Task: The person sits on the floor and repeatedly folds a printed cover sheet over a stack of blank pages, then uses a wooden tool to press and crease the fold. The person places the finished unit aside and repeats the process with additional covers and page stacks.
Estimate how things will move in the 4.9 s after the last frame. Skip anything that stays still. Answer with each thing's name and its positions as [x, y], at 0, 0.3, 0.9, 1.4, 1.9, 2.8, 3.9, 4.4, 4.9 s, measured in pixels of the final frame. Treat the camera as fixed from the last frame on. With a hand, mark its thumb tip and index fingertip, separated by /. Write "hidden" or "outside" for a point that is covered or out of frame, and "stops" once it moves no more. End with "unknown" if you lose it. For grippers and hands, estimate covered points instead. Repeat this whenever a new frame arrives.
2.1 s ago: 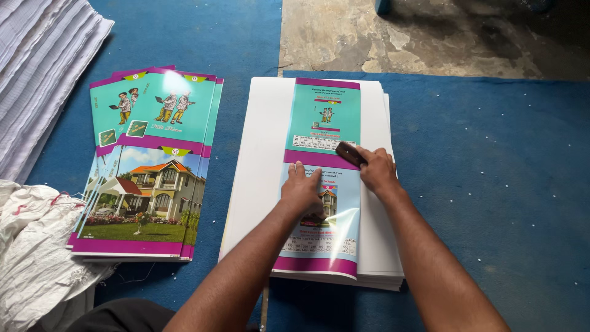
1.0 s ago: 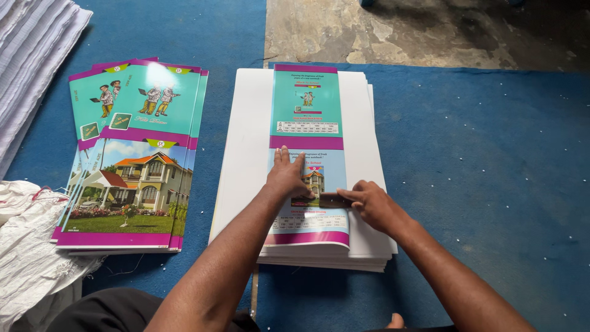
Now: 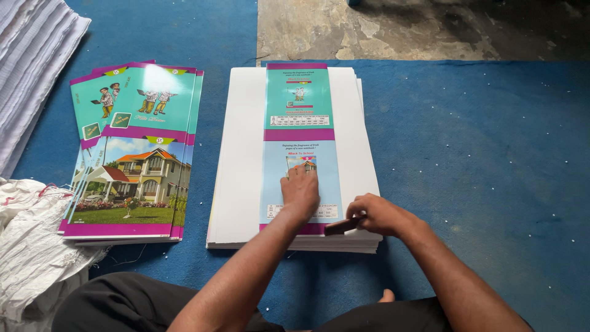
dark wooden creasing tool: [347, 225] [397, 217] [417, 232] [424, 245] stops
printed cover with blank pages: [300, 142] [298, 144] [285, 155] [280, 161] [258, 131] [158, 130] [133, 150] [123, 148] [123, 148]
printed cover with blank pages: hidden hidden [295, 157] [295, 157] [295, 157] [295, 157] [295, 157] [295, 153] [300, 146]
left hand: [309, 191]/[310, 177] [345, 211]/[315, 167] [301, 217]/[291, 175] [283, 199]/[283, 195] [242, 163]/[240, 167] [130, 155]/[135, 145] [97, 202]/[89, 179] [206, 181]/[201, 171] [215, 186]/[204, 181]
right hand: [358, 226]/[350, 221] [398, 220]/[392, 210] [396, 206]/[404, 196] [364, 214]/[377, 206] [363, 214]/[373, 207] [362, 214]/[374, 205] [364, 213]/[373, 201] [364, 212]/[380, 194] [378, 192]/[380, 183]

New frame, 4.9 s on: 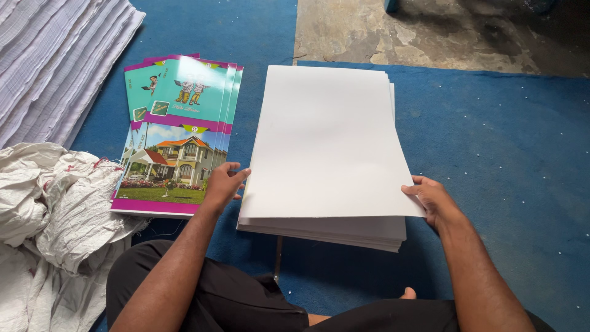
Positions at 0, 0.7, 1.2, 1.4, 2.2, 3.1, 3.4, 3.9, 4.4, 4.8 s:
printed cover with blank pages: [329, 140] [332, 147] [345, 149] [349, 147] [351, 148] [334, 130] [329, 128] [326, 133] stops
left hand: [248, 170]/[238, 166] [260, 188]/[254, 176] [280, 186]/[274, 171] [287, 186]/[281, 172] [293, 186]/[303, 172] [306, 154]/[307, 159] [299, 153]/[295, 160] [290, 159]/[285, 157] [280, 159]/[282, 159] [278, 157]/[277, 151]
right hand: [405, 188]/[407, 180] [404, 189]/[406, 189] [413, 175]/[414, 185] [404, 170]/[409, 180] [349, 177]/[371, 157] [324, 173]/[323, 169] [329, 157]/[353, 129] [323, 160]/[351, 130] [321, 163]/[346, 133] [321, 164]/[345, 134]

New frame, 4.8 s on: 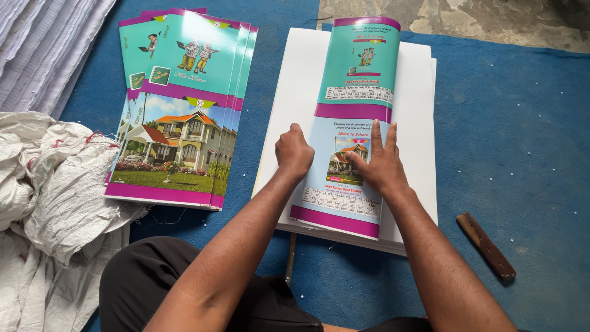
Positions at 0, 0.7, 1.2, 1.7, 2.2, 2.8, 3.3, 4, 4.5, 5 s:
dark wooden creasing tool: [486, 246] [486, 246] [486, 246] [486, 246] [486, 246] [486, 246] [486, 246] [481, 205] [419, 166] [394, 168]
left hand: [300, 144]/[299, 137] [302, 143]/[304, 134] [327, 161]/[324, 145] [336, 170]/[339, 140] stops
right hand: [347, 155]/[377, 121] [346, 156]/[376, 123] [348, 158]/[375, 123] [345, 162]/[369, 128] [346, 161]/[368, 130] [384, 160]/[392, 143] [459, 200]/[468, 198] [460, 196]/[472, 185] [410, 170]/[402, 151] [391, 177]/[385, 157]

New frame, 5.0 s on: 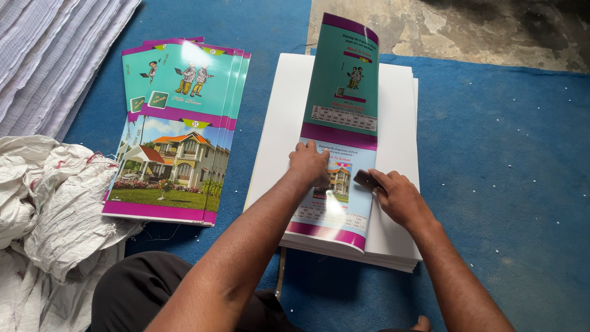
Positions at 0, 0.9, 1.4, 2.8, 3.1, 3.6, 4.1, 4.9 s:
dark wooden creasing tool: [372, 183] [373, 163] [376, 138] [378, 94] [379, 81] [379, 63] [379, 58] [376, 93]
left hand: [324, 186]/[325, 153] [322, 187]/[329, 149] [327, 184]/[336, 142] [326, 183]/[338, 132] [324, 183]/[337, 130] [323, 180]/[336, 128] [321, 183]/[335, 130] [328, 170]/[338, 130]
right hand: [377, 190]/[371, 171] [377, 170]/[378, 155] [380, 148]/[379, 134] [381, 109]/[386, 98] [381, 97]/[389, 86] [382, 82]/[391, 71] [380, 75]/[390, 68] [374, 109]/[378, 97]

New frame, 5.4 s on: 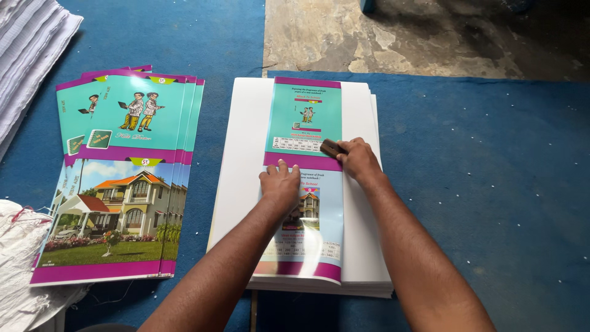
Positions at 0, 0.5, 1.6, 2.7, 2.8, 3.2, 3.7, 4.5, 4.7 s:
dark wooden creasing tool: [337, 151] [337, 175] [339, 192] [339, 261] [340, 261] [343, 266] [386, 233] hidden hidden
left hand: [293, 212]/[295, 166] [294, 204]/[308, 191] [317, 222]/[308, 182] [315, 220]/[306, 183] [315, 220]/[306, 182] [313, 217]/[304, 181] [309, 214]/[299, 181] [339, 235]/[313, 202] [332, 236]/[313, 199]
right hand: [338, 156]/[339, 144] [338, 180]/[337, 165] [341, 196]/[338, 182] [349, 263]/[336, 253] [350, 265]/[337, 255] [352, 267]/[339, 257] [382, 233]/[381, 218] [382, 225]/[398, 214] [373, 233]/[383, 226]

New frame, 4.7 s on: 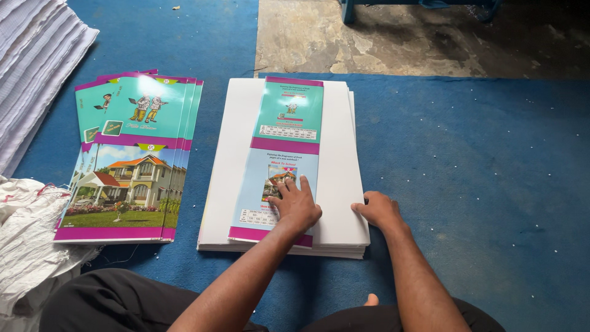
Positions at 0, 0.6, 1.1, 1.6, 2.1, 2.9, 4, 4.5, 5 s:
printed cover with blank pages: [284, 154] [270, 149] [250, 130] [204, 120] [164, 134] [148, 151] stops
left hand: [315, 207]/[299, 176] [290, 182]/[286, 185] [250, 166]/[245, 149] [180, 146]/[186, 132] [114, 165]/[128, 157] [116, 196]/[105, 178] [229, 206]/[211, 190] [230, 206]/[210, 191] [217, 191]/[206, 189]
right hand: [353, 206]/[363, 202] [356, 207]/[365, 203] [355, 206]/[364, 203] [354, 209]/[363, 204] [355, 209]/[364, 203] [356, 209]/[363, 201] [353, 198]/[365, 197] [357, 191]/[364, 184] [358, 197]/[360, 190]

